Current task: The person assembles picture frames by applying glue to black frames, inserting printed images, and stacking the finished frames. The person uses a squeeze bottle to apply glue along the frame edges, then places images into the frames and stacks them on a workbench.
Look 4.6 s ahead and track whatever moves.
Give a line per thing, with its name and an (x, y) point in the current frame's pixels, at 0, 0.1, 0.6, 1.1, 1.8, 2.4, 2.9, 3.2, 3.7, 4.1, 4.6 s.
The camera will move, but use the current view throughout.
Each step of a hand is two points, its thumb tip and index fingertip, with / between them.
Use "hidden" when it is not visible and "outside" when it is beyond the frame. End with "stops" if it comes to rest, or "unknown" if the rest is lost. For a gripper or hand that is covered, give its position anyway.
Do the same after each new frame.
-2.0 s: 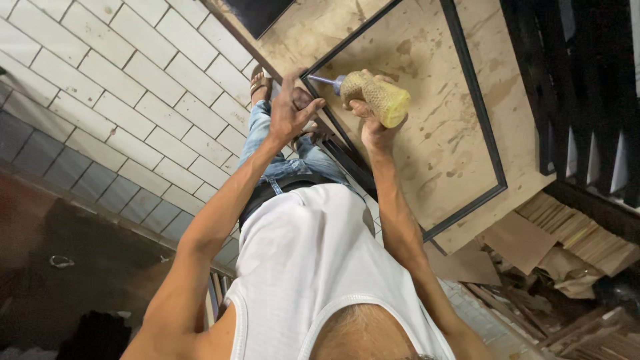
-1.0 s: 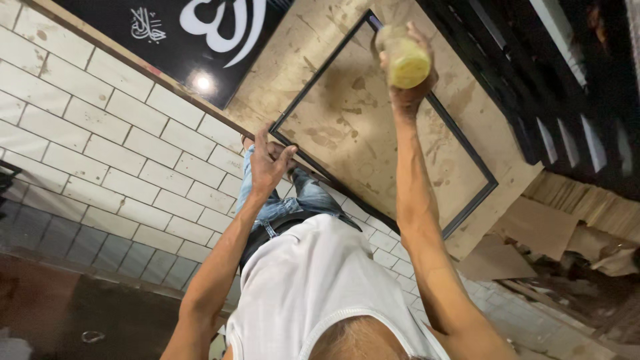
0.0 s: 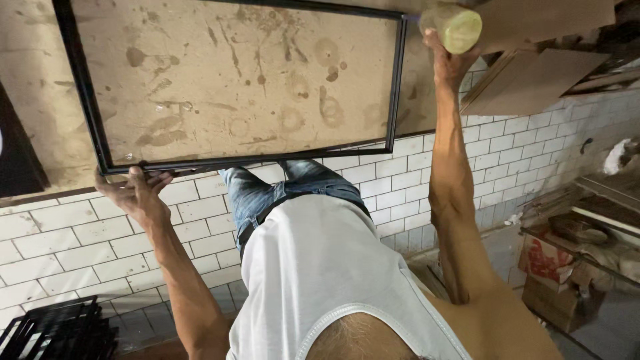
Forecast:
yellow glue squeeze bottle with purple nozzle: (450, 27) (435, 29) (390, 138) (389, 161) (388, 175) (232, 123) (295, 126) (330, 127) (422, 117) (449, 12) (435, 16)
black rectangular picture frame: (245, 85) (240, 83) (240, 88) (241, 90) (237, 95) (285, 89) (285, 78) (289, 93) (248, 92) (252, 87) (252, 65)
left hand: (133, 166)/(97, 167) (131, 166)/(98, 167) (131, 171)/(93, 181) (134, 173)/(91, 180) (136, 175)/(96, 185) (146, 158)/(113, 168) (140, 166)/(129, 161) (161, 158)/(117, 164) (148, 159)/(101, 166) (147, 161)/(99, 172) (78, 165)/(57, 162)
right hand: (430, 28)/(443, 17) (413, 28)/(440, 8) (380, 137)/(391, 118) (389, 155)/(391, 148) (390, 172)/(390, 162) (250, 141)/(244, 118) unknown

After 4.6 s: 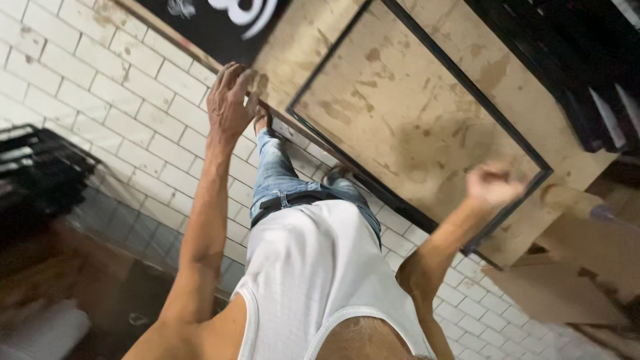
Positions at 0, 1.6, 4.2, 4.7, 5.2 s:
black print with white Arabic calligraphy: (215, 22) outside outside outside outside
left hand: (259, 88)/(253, 76) (270, 130)/(283, 128) outside outside outside
right hand: (531, 169)/(518, 161) outside unknown

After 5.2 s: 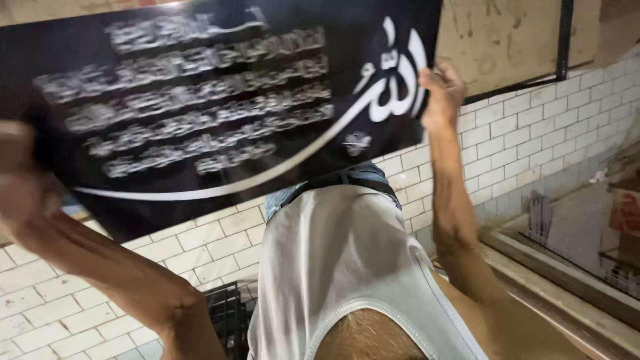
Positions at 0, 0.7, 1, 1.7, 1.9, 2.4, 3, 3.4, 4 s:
black rectangular picture frame: (490, 35) (490, 35) (490, 35) (490, 35) (490, 35) (485, 24) (477, 16) (485, 10) (476, 22)
black print with white Arabic calligraphy: (225, 105) (439, 69) (435, 55) (432, 48) (426, 50) (443, 38) (434, 30) (442, 28) (440, 34)
left hand: (54, 145)/(27, 123) (354, 85)/(330, 52) (362, 76)/(336, 46) (356, 70)/(325, 41) (347, 82)/(325, 64) (343, 126)/(334, 122) (350, 98)/(321, 69) (360, 3)/outside (355, 11)/outside
right hand: (423, 76)/(431, 60) (540, 89)/(545, 74) (534, 64)/(541, 44) (520, 66)/(538, 42) (532, 78)/(538, 69) (541, 79)/(536, 77) (521, 31)/outside outside outside

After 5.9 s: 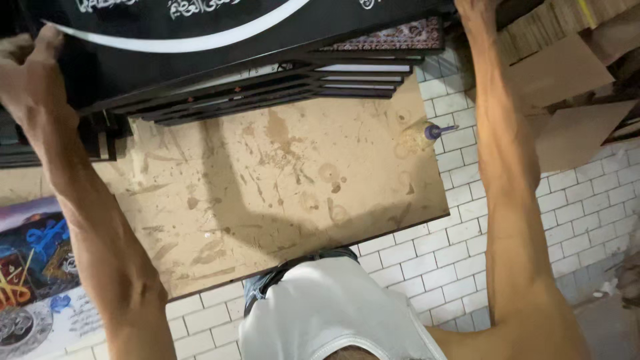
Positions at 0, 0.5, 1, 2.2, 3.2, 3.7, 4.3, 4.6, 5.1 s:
black rectangular picture frame: (250, 10) (244, 32) outside (49, 185) hidden hidden hidden hidden hidden
black print with white Arabic calligraphy: (250, 10) (244, 32) outside (28, 174) hidden hidden hidden hidden hidden
black rectangular picture frame: hidden hidden hidden hidden (386, 222) (383, 227) (399, 275) (293, 252) (267, 194)
left hand: (55, 32)/(28, 26) (108, 94)/(67, 96) (125, 110)/(93, 113) (140, 270)/(127, 257) (282, 290)/(283, 279) (321, 303)/(321, 287) (322, 292)/(316, 286) (183, 300)/(182, 302) (175, 281)/(170, 275)

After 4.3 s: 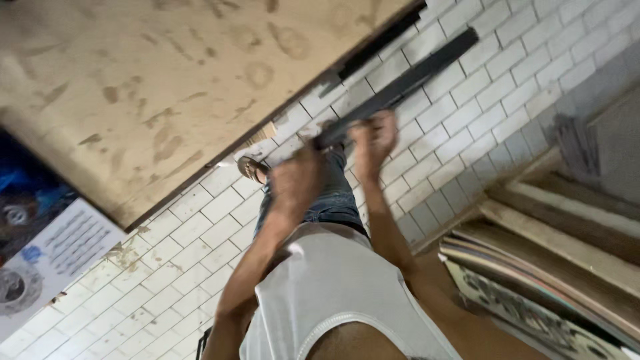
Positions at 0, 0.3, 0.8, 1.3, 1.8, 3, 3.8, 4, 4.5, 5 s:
yellow glue squeeze bottle with purple nozzle: hidden hidden hidden outside outside (99, 145) (7, 51) (20, 65) outside outside
black rectangular picture frame: (395, 90) (239, 99) (207, 67) (194, 67) (177, 76) (148, 91) (152, 84) (160, 82) (189, 79) (198, 81)
left hand: (315, 154)/(306, 149) (164, 211)/(168, 213) (162, 201)/(155, 198) (157, 184)/(138, 198) (181, 164)/(155, 187) (188, 163)/(160, 182) (189, 165)/(165, 182) (186, 168)/(161, 186) (177, 187)/(156, 201) (167, 195)/(152, 215)
right hand: (360, 122)/(366, 118) (177, 228)/(154, 213) outside outside outside (162, 122)/(128, 120) (61, 45)/(27, 14) (83, 59)/(40, 26) outside outside

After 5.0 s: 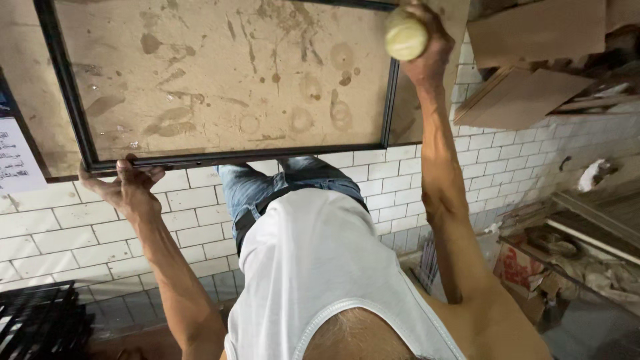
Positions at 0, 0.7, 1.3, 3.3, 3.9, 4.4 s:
yellow glue squeeze bottle with purple nozzle: (406, 34) (385, 177) (388, 74) (187, 99) (425, 93) (455, 68)
black rectangular picture frame: (230, 75) (233, 89) (223, 85) (285, 60) (237, 76) (252, 63)
left hand: (118, 159)/(76, 166) (111, 170)/(70, 179) (113, 163)/(72, 172) (119, 165)/(159, 146) (85, 176)/(82, 168) (54, 160)/(33, 154)
right hand: (392, 38)/(412, 12) (378, 175)/(385, 163) (377, 77)/(385, 55) (161, 117)/(165, 104) (421, 98)/(417, 99) (455, 58)/(443, 42)

